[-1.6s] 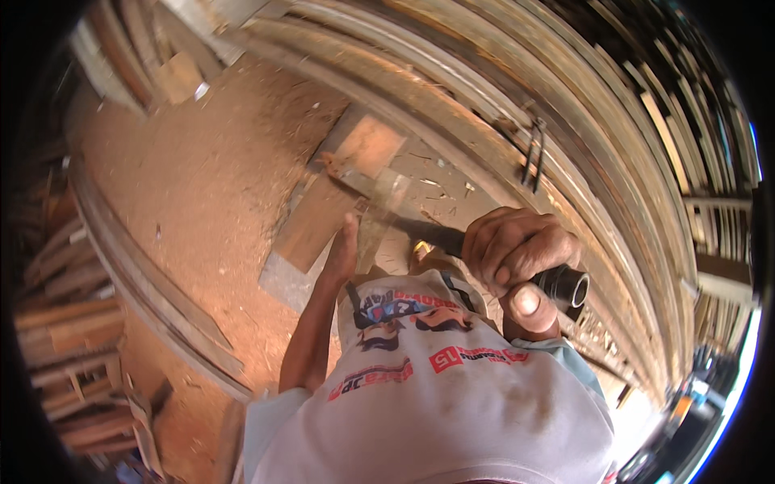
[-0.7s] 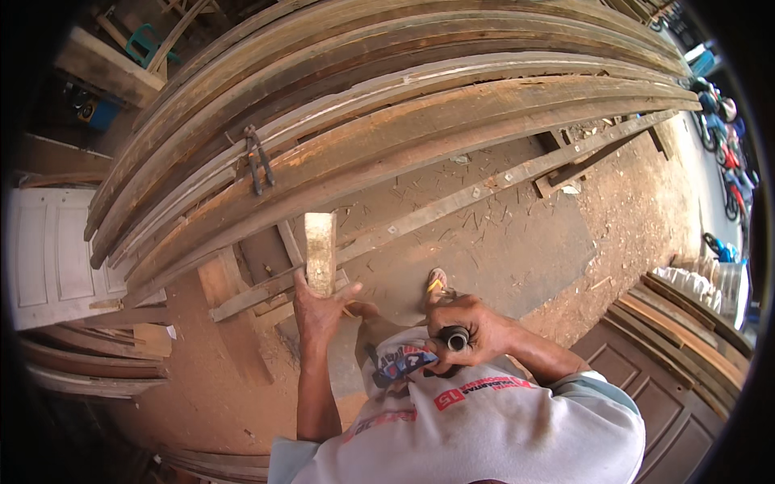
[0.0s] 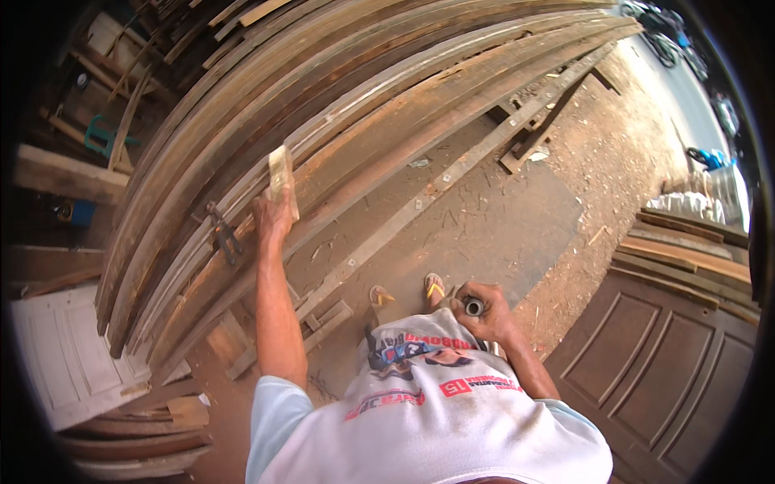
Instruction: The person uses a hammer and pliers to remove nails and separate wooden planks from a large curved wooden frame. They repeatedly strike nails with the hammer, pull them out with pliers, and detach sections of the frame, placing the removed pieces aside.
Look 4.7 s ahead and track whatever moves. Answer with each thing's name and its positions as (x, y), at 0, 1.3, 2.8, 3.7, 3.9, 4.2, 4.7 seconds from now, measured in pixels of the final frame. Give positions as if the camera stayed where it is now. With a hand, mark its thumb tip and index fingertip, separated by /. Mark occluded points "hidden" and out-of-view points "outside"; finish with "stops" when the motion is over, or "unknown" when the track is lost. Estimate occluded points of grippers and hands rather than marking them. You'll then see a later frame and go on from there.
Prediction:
hammer with black wrapped handle: (470, 305) (429, 80) (428, 98) stops
long dark brown plank: (434, 191) (434, 191) (424, 218) (507, 158) (513, 150) (511, 156) (509, 179)
left hand: (291, 186)/(272, 187) (348, 234)/(326, 227) (408, 255)/(373, 238) (463, 241)/(414, 208) (462, 235)/(426, 208) (455, 239)/(426, 215) (462, 240)/(437, 218)
right hand: (455, 306)/(461, 305) (485, 58)/(468, 63) (484, 124)/(490, 121) (551, 141)/(544, 104) (561, 142)/(549, 108) (550, 121)/(543, 103) (524, 66)/(521, 63)

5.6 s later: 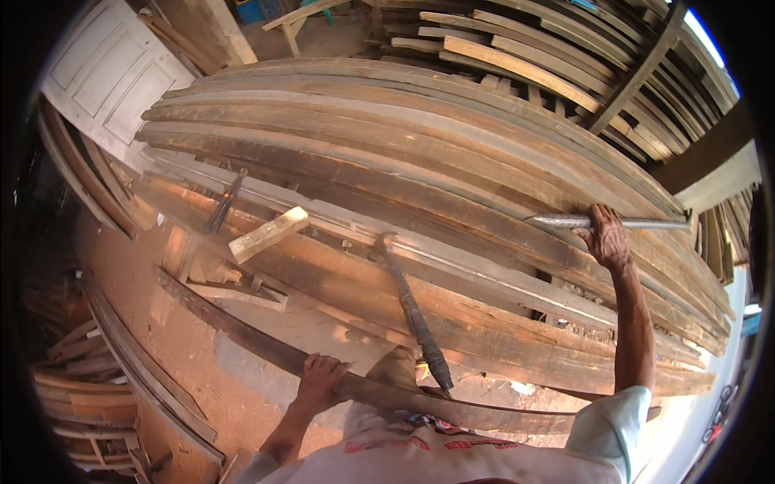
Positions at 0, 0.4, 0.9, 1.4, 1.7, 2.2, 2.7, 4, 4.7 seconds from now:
long dark brown plank: (406, 401) (430, 406) (412, 400) (417, 396) (419, 396) (423, 403) (479, 237) (477, 99) (475, 97)
ribbed steel crowbar: (618, 223) (591, 235) (586, 225) stops
left hand: (349, 396)/(348, 366) (345, 392)/(346, 365) (342, 392)/(344, 363) (347, 390)/(346, 361) (349, 388)/(345, 358) (325, 380)/(326, 353) (372, 201)/(395, 155) (379, 94)/(376, 69) (377, 88)/(386, 66)
right hand: (572, 231)/(589, 215) (511, 229)/(533, 222) (518, 210)/(522, 196) (494, 381)/(508, 355) (497, 432)/(515, 397) (529, 435)/(552, 411) (605, 357)/(639, 325) (538, 130)/(548, 114) (546, 137)/(551, 112)

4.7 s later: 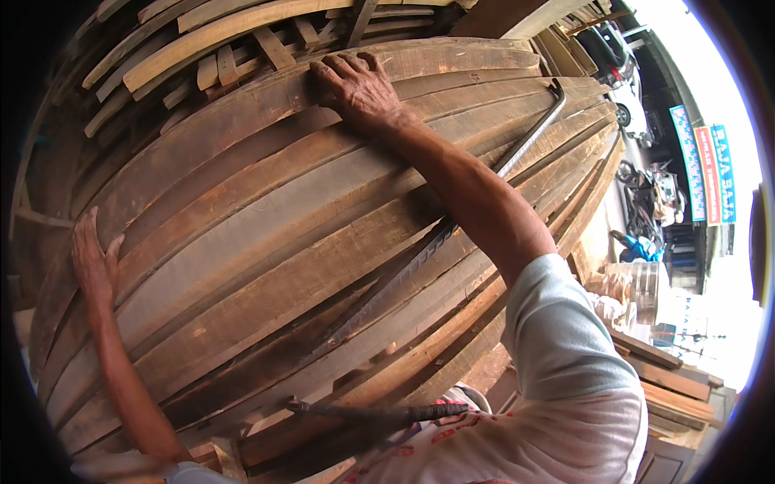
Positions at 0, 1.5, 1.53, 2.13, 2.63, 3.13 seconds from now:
long dark brown plank: (200, 136) (205, 135) (206, 136) (182, 152) (186, 167) (205, 159)
left hand: (108, 236)/(91, 205) (101, 248)/(86, 216) (101, 249)/(87, 216) (126, 244)/(102, 212) (126, 237)/(102, 216) (102, 237)/(89, 219)
right hand: (322, 98)/(311, 61) (328, 102)/(318, 62) (328, 104)/(319, 62) (339, 99)/(325, 62) (337, 110)/(319, 79) (314, 80)/(318, 66)

